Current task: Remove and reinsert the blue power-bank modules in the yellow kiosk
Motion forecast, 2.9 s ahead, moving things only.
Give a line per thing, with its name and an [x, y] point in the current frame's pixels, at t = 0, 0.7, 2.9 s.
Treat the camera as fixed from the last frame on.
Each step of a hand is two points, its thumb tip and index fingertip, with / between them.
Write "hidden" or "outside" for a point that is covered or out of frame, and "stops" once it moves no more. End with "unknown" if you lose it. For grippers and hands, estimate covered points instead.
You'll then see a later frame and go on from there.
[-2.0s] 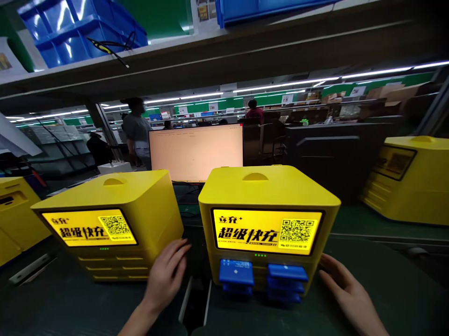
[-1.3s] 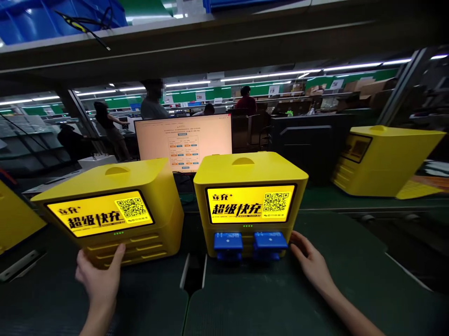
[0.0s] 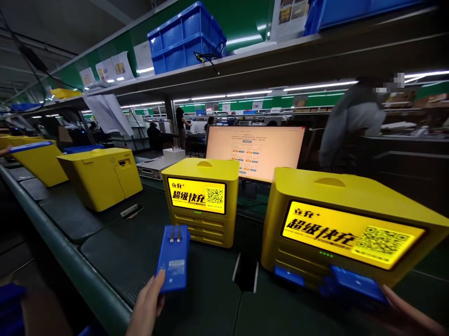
stack of blue power banks: [173, 258] [182, 224] [181, 222]
stack of blue power banks: [310, 280] [216, 273] [210, 228]
blue power bank: [289, 276] [289, 276] [184, 240]
blue power bank: [342, 295] [342, 295] [207, 253]
left hand: [167, 268]/[166, 291] [177, 215]/[178, 228] [193, 244]/[191, 240]

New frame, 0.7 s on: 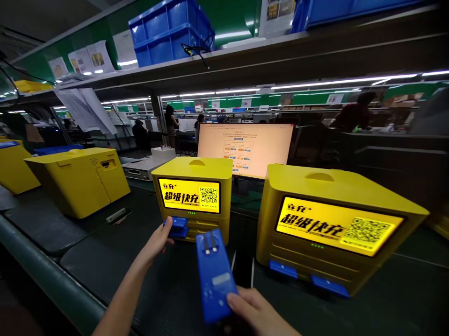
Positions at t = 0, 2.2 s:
stack of blue power banks: [215, 275] [206, 229]
blue power bank: [283, 269] [178, 243]
blue power bank: [330, 286] [204, 254]
left hand: [170, 217]/[172, 231] [188, 246]/[187, 243]
right hand: [232, 299]/[222, 314] [202, 257]/[205, 259]

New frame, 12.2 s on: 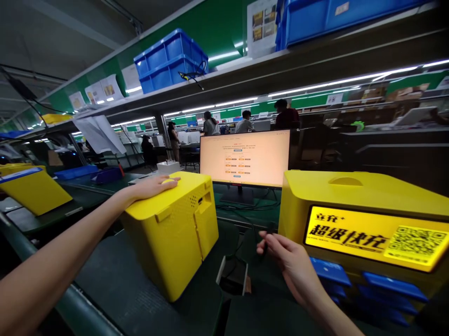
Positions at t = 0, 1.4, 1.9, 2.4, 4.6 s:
yellow charging kiosk: [174, 229] hidden hidden [171, 229] [189, 205]
black power cable: [258, 233] hidden hidden [225, 213] hidden

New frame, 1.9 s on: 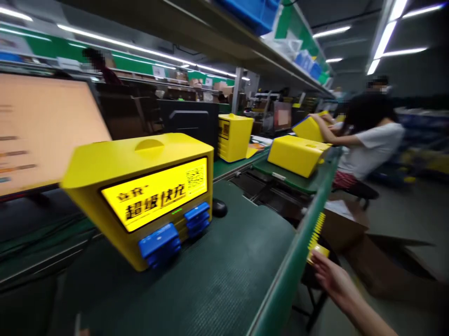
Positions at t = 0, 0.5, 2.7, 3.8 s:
yellow charging kiosk: [149, 196] [149, 196] [149, 196] [121, 215]
small yellow plastic piece: [311, 257] outside hidden hidden
right hand: [318, 256]/[319, 256] outside unknown

